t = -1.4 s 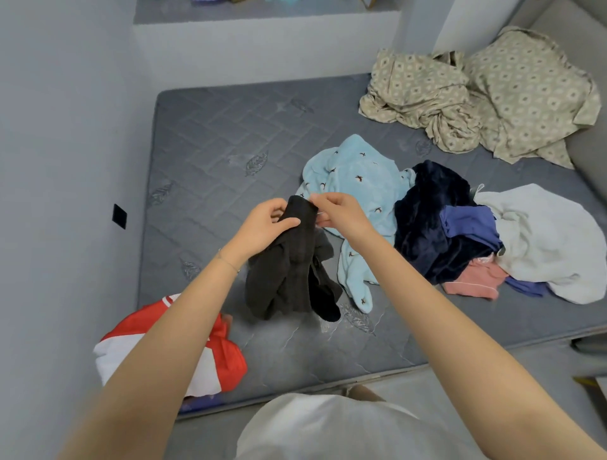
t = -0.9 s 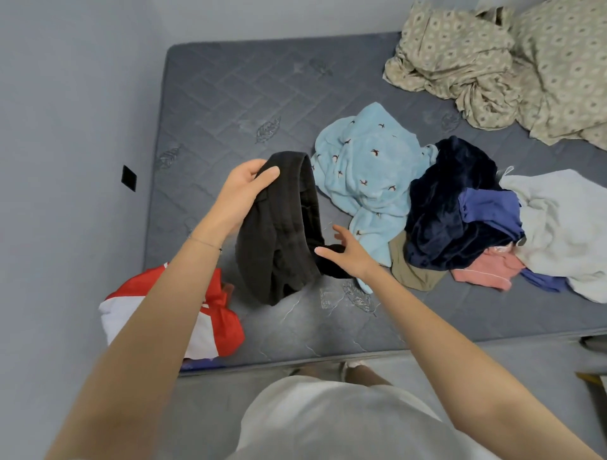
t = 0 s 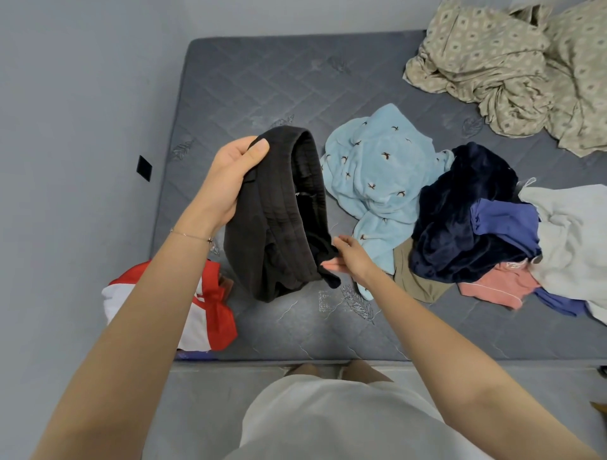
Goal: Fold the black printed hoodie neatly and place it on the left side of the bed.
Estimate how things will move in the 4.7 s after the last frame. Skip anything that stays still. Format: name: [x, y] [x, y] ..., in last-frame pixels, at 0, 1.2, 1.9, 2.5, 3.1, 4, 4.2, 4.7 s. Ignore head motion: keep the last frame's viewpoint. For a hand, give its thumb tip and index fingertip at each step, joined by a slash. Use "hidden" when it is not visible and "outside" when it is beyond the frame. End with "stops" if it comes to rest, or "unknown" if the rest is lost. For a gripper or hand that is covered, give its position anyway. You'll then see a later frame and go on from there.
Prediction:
black shorts with yellow print: [280, 216] [293, 227] [309, 246] [312, 236] [308, 239] [289, 231] [279, 229] [281, 222]
left hand: [269, 145]/[289, 149] [242, 214]/[244, 223] [262, 260]/[260, 257] [296, 245]/[293, 252] [305, 269]/[305, 281] [275, 173]/[281, 181] [268, 156]/[275, 162] [246, 136]/[258, 139]
right hand: [332, 241]/[334, 238] [340, 188]/[346, 200] [353, 184]/[357, 196] [354, 184]/[356, 195] [352, 193]/[352, 202] [338, 226]/[363, 209] [330, 235]/[349, 210] [340, 243]/[352, 254]

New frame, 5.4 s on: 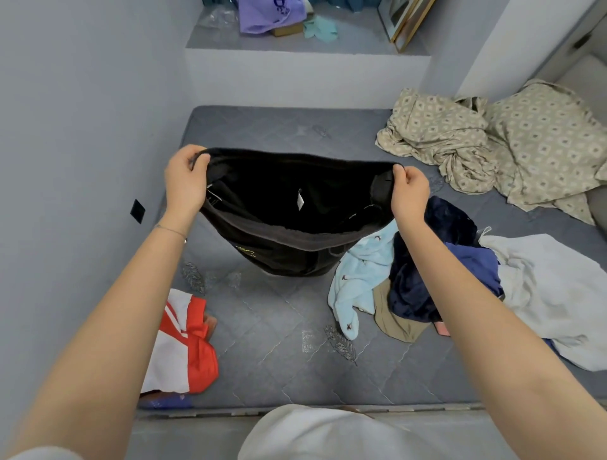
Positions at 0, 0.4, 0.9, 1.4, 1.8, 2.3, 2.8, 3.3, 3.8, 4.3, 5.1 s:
black shorts with yellow print: [297, 211] [295, 245] [293, 316] [293, 316] [294, 313] [292, 293] [292, 241] [319, 226] [300, 227] [309, 247] [307, 250]
left hand: [205, 157]/[213, 158] [229, 209]/[234, 211] [252, 288]/[255, 285] [292, 331]/[288, 312] [289, 330]/[276, 324] [294, 256]/[301, 252] [284, 195]/[280, 185] [263, 231]/[260, 233] [254, 188]/[246, 198] [273, 192]/[276, 205] [314, 204]/[322, 201]
right hand: [399, 167]/[405, 185] [376, 223]/[382, 241] [346, 288]/[350, 284] [332, 329]/[338, 321] [325, 331]/[332, 320] [297, 272]/[307, 239] [299, 176]/[299, 168] [352, 143]/[352, 135] [383, 165]/[389, 170] [340, 186]/[345, 190] [328, 185]/[307, 202]

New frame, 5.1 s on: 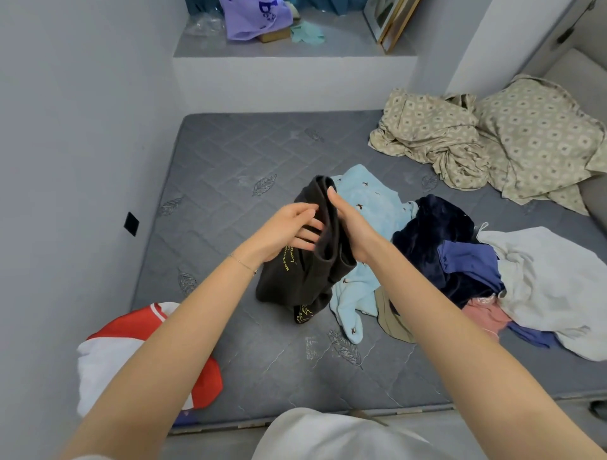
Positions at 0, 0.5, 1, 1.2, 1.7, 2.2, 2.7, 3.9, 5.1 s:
black shorts with yellow print: [308, 258] [295, 267] [316, 307] [317, 310] [311, 314] [312, 313] [325, 303] [319, 306] [329, 295]
left hand: [313, 211]/[321, 207] [250, 218]/[257, 216] [302, 285]/[302, 277] [306, 306]/[303, 296] [291, 331]/[287, 316] [333, 311]/[330, 291] [348, 303]/[341, 286] [267, 306]/[266, 315] [280, 298]/[280, 297]
right hand: [326, 191]/[305, 209] [303, 247]/[296, 244] [374, 301]/[366, 297] [384, 300]/[383, 296] [354, 311]/[373, 294] [363, 305]/[388, 303] [386, 284]/[390, 289] [270, 338]/[274, 304] [295, 281]/[297, 265]

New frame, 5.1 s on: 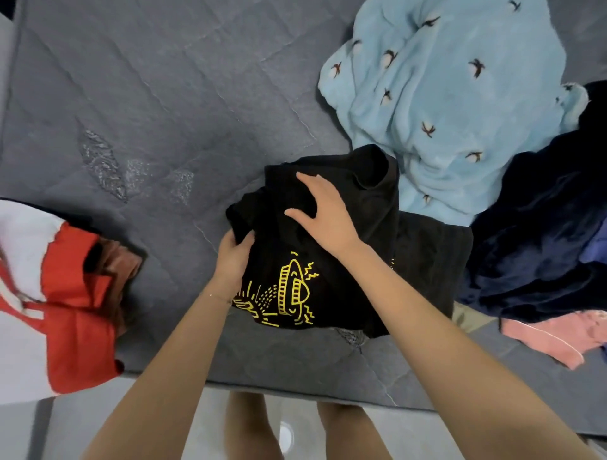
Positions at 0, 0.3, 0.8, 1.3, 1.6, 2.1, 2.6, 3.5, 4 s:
black shorts with yellow print: [346, 247] [332, 247] [321, 244] [306, 248] [310, 251] [314, 249] [309, 245] [318, 241] [325, 244]
left hand: [257, 228]/[258, 222] [200, 219]/[209, 216] [213, 259]/[214, 249] [190, 286]/[206, 284] [204, 283]/[204, 305] [219, 269]/[226, 271] [215, 264]/[219, 251] [210, 264]/[194, 239] [290, 228]/[284, 198]
right hand: [287, 209]/[300, 174] [234, 221]/[245, 179] [207, 197]/[219, 205] [211, 195]/[214, 188] [213, 197]/[225, 203] [216, 194]/[218, 209] [217, 174]/[209, 174] [233, 196]/[240, 167] [329, 188]/[346, 159]

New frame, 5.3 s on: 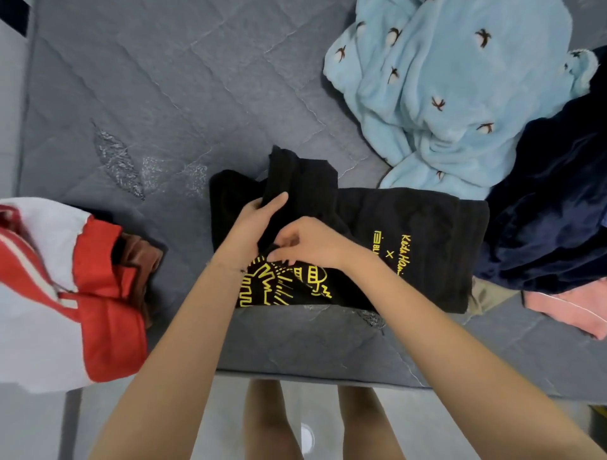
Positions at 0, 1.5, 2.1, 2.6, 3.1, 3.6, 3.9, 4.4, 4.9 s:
black shorts with yellow print: [349, 237] [314, 245] [330, 251] [339, 250] [353, 248] [405, 248] [451, 238] [394, 242] [317, 234]
left hand: [290, 187]/[283, 199] [194, 248]/[201, 240] [231, 243]/[213, 217] [346, 239]/[341, 206] [423, 247]/[420, 213] [467, 242]/[460, 206] [521, 229]/[518, 191] [407, 192]/[395, 192] [269, 201]/[265, 195]
right hand: [268, 258]/[275, 255] [224, 171]/[224, 179] [258, 205]/[263, 175] [383, 236]/[401, 204] [449, 226]/[496, 204] [511, 211]/[523, 218] [573, 192]/[572, 197] [401, 207]/[394, 199] [335, 237]/[354, 193]

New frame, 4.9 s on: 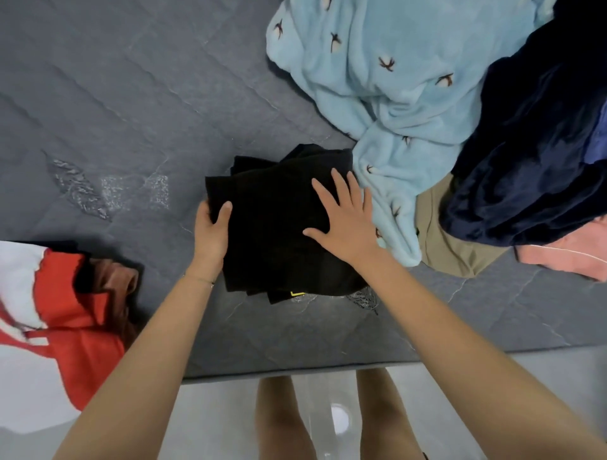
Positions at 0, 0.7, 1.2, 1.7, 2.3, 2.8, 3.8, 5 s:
black shorts with yellow print: [286, 226] [291, 224] [295, 222] [299, 214] [290, 220] [286, 222] [285, 223] [275, 167]
left hand: [229, 201]/[226, 196] [305, 211]/[300, 186] [340, 148]/[335, 154] [318, 128]/[324, 128] [285, 236]/[278, 207] [249, 257]/[232, 253] [249, 262]/[257, 257] [216, 170]/[205, 142]
right hand: [305, 226]/[316, 177] [351, 180]/[363, 168] [337, 199]/[352, 189] [337, 239]/[353, 241] [335, 251]/[353, 252] [324, 256]/[345, 238] [321, 234]/[319, 247] [296, 168]/[308, 143]

